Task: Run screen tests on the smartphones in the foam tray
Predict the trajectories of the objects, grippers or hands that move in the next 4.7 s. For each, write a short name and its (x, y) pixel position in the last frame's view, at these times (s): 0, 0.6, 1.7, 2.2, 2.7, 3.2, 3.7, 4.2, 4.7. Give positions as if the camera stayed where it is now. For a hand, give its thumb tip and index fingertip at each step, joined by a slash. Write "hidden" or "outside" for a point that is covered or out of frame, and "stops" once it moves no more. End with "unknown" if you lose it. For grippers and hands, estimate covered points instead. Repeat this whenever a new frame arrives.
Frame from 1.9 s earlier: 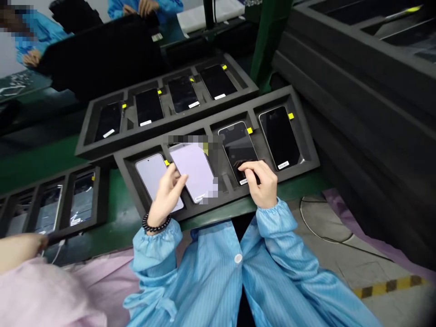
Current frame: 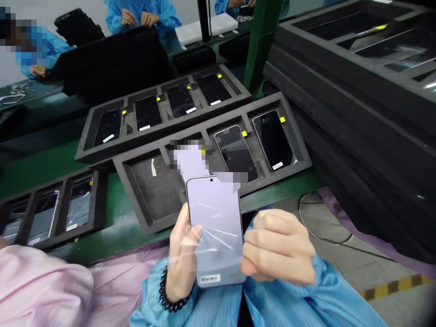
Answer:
smartphone with lit screen: (215, 231) (225, 245) (236, 230) (236, 229) (123, 179) (158, 184) stops
clear screen film with yellow tab: (217, 234) (225, 257) (198, 209) (193, 211) (123, 179) (158, 184) stops
left hand: (200, 216)/(198, 194) (207, 225)/(210, 199) (214, 206)/(226, 195) (213, 208)/(217, 190) (123, 190)/(122, 187) (120, 207)/(104, 196) (161, 209)/(134, 195) (160, 211)/(131, 195) (156, 211)/(132, 195)
right hand: (237, 268)/(240, 257) (250, 303)/(250, 279) (236, 167)/(216, 178) (234, 164)/(211, 177) (268, 161)/(250, 167) (224, 184)/(212, 180) (203, 208)/(195, 198) (203, 207)/(193, 197) (204, 204)/(192, 195)

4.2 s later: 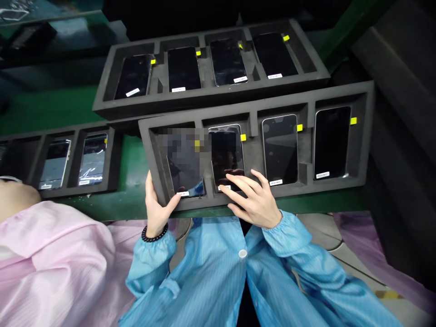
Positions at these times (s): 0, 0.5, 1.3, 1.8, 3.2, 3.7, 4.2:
left hand: (180, 192)/(151, 168) (176, 192)/(152, 168) (176, 191)/(151, 167) (176, 191)/(151, 168) (172, 190)/(151, 168) (166, 191)/(146, 168) (192, 188)/(192, 168)
right hand: (229, 200)/(220, 187) (231, 198)/(220, 185) (231, 197)/(221, 185) (231, 198)/(222, 186) (232, 198)/(221, 188) (237, 199)/(227, 192) (243, 177)/(238, 158)

